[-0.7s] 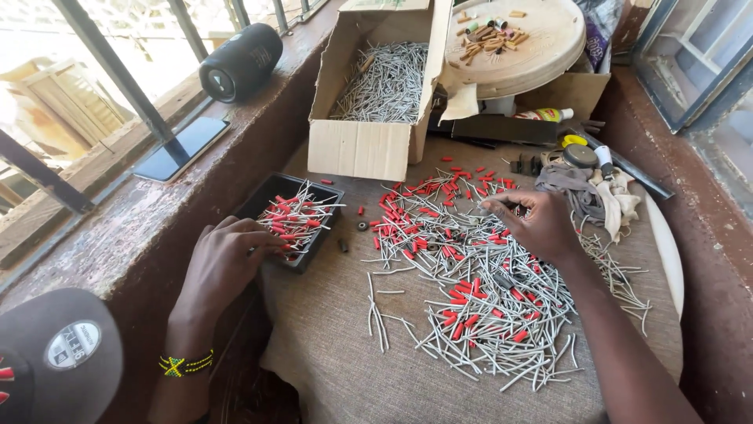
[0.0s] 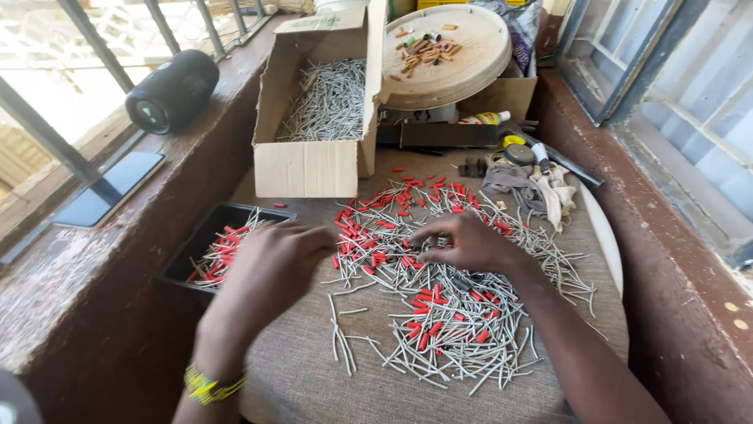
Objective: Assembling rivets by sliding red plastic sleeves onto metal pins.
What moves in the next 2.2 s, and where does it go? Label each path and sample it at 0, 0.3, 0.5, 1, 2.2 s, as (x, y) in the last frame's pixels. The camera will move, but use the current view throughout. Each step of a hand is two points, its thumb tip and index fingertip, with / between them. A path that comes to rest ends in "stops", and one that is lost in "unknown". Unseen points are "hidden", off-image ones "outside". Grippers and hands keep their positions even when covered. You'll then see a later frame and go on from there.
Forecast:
left hand: (328, 253)/(332, 256) (417, 252)/(426, 255) (415, 251)/(423, 246) (416, 255)/(417, 248) (423, 209)/(417, 204)
right hand: (420, 261)/(413, 246) (432, 250)/(441, 247) (451, 231)/(447, 233) (434, 261)/(431, 237) (453, 209)/(446, 197)

